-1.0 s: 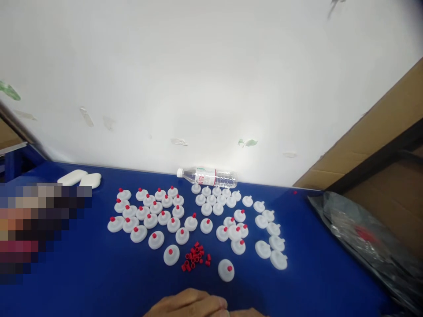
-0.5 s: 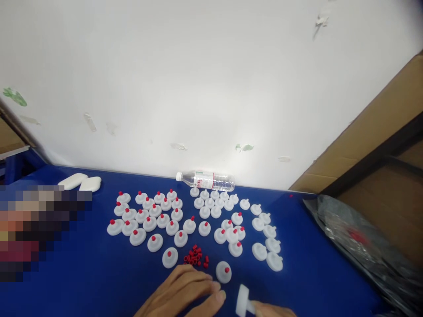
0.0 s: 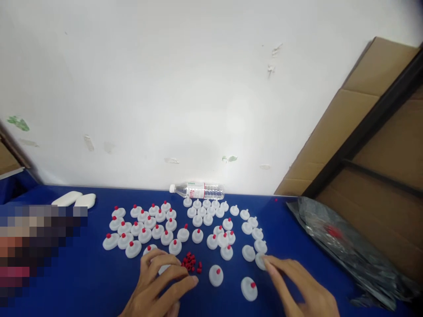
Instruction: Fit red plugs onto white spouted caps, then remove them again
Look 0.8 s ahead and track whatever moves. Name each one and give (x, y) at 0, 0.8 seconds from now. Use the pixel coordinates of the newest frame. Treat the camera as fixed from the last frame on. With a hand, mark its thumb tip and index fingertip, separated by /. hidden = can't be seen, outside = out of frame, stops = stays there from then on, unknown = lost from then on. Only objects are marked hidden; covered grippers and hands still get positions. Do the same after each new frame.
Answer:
left hand: (170, 292)/(194, 283) (186, 274)/(198, 267)

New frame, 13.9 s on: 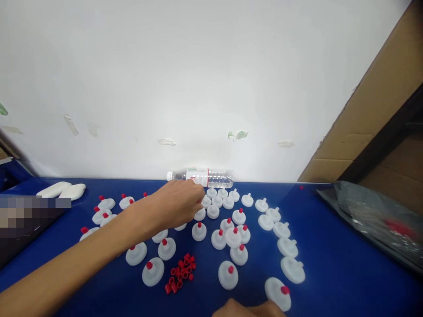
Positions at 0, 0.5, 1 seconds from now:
white spouted cap: hidden (218, 298) outside
left hand: (199, 204)/(192, 210) (209, 287)/(208, 305) (147, 309)/(162, 283)

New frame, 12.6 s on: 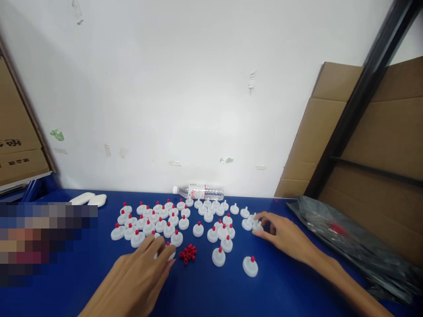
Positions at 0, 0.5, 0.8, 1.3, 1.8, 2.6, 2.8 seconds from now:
white spouted cap: (258, 228) (262, 220) (248, 213) (222, 239) (223, 247) (209, 232) (193, 232)
left hand: (163, 260)/(175, 256) (184, 254)/(189, 260) (193, 225)/(202, 226) (197, 241)/(213, 236) (206, 248)/(217, 241) (201, 231)/(206, 231) (192, 227)/(195, 231)
right hand: (256, 230)/(256, 221) (261, 222)/(257, 216) (247, 219)/(239, 199) (227, 251)/(216, 228) (227, 256)/(219, 234) (237, 242)/(234, 222) (247, 226)/(240, 212)

